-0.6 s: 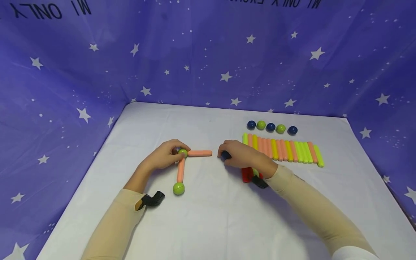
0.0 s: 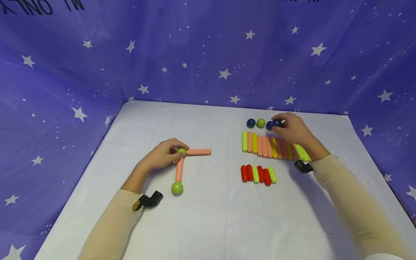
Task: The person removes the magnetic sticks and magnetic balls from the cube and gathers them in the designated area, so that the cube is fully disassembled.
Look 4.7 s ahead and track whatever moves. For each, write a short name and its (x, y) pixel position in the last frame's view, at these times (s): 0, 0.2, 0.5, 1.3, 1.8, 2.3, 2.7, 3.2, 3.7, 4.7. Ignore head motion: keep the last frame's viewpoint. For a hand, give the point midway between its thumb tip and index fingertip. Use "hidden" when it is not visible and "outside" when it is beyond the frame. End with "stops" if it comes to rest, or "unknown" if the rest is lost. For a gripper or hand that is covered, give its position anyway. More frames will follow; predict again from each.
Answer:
dark blue magnetic ball: (276, 124) (297, 119) (306, 126) (303, 129) (304, 130) stops
pink magnetic stick: (199, 152) (199, 152) (199, 152) (199, 152) (199, 152) (199, 152) (199, 165) (199, 174) (220, 179) (286, 155)
green magnetic ball: (181, 152) (181, 152) (181, 152) (182, 152) (182, 154) (186, 158) (188, 161) stops
left hand: (184, 152) (184, 152) (185, 153) (184, 153) (185, 154) (189, 158) stops
right hand: (272, 124) (293, 117) (305, 125) (303, 128) (298, 124) (231, 148) (202, 171) (200, 175) (221, 178) (288, 157)

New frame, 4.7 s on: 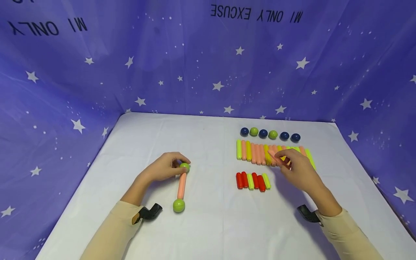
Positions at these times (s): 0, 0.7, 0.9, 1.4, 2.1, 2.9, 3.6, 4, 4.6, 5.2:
pink magnetic stick: (276, 158) (308, 152) (314, 154) (315, 157) stops
green magnetic ball: (185, 168) (185, 167) (185, 167) (185, 167) (185, 168) (214, 189) (226, 189) (251, 174) (292, 145) (311, 140)
pink magnetic stick: (182, 186) (182, 186) (182, 186) (182, 186) (184, 187) (199, 200) (193, 188) (193, 184) (191, 177) (192, 173)
green magnetic ball: (179, 206) (179, 206) (179, 206) (179, 206) (179, 206) (180, 210) (182, 204) (186, 203) (189, 197) (192, 193)
left hand: (186, 167) (187, 168) (187, 168) (186, 167) (185, 173) (202, 196) (196, 182) (195, 176) (191, 171) (191, 169)
right hand: (279, 161) (309, 155) (315, 156) (315, 158) (291, 151) (211, 190) (221, 193) (247, 177) (286, 144) (308, 141)

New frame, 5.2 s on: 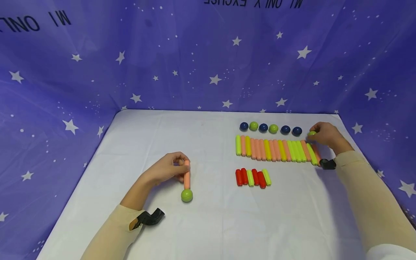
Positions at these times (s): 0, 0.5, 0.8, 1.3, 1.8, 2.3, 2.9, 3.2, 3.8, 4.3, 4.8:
pink magnetic stick: (187, 175) (187, 175) (188, 173) (190, 171) (194, 177) (194, 177) (197, 179) (193, 167) (193, 162) (195, 162) (197, 160)
green magnetic ball: (187, 195) (188, 195) (193, 191) (198, 188) (203, 194) (208, 188) (210, 194) (215, 200) (252, 155) (299, 122) hidden
right hand: (310, 135) (306, 133) (306, 131) (306, 130) (238, 172) (209, 199) (210, 197) (212, 202) (250, 157) (297, 121) unknown

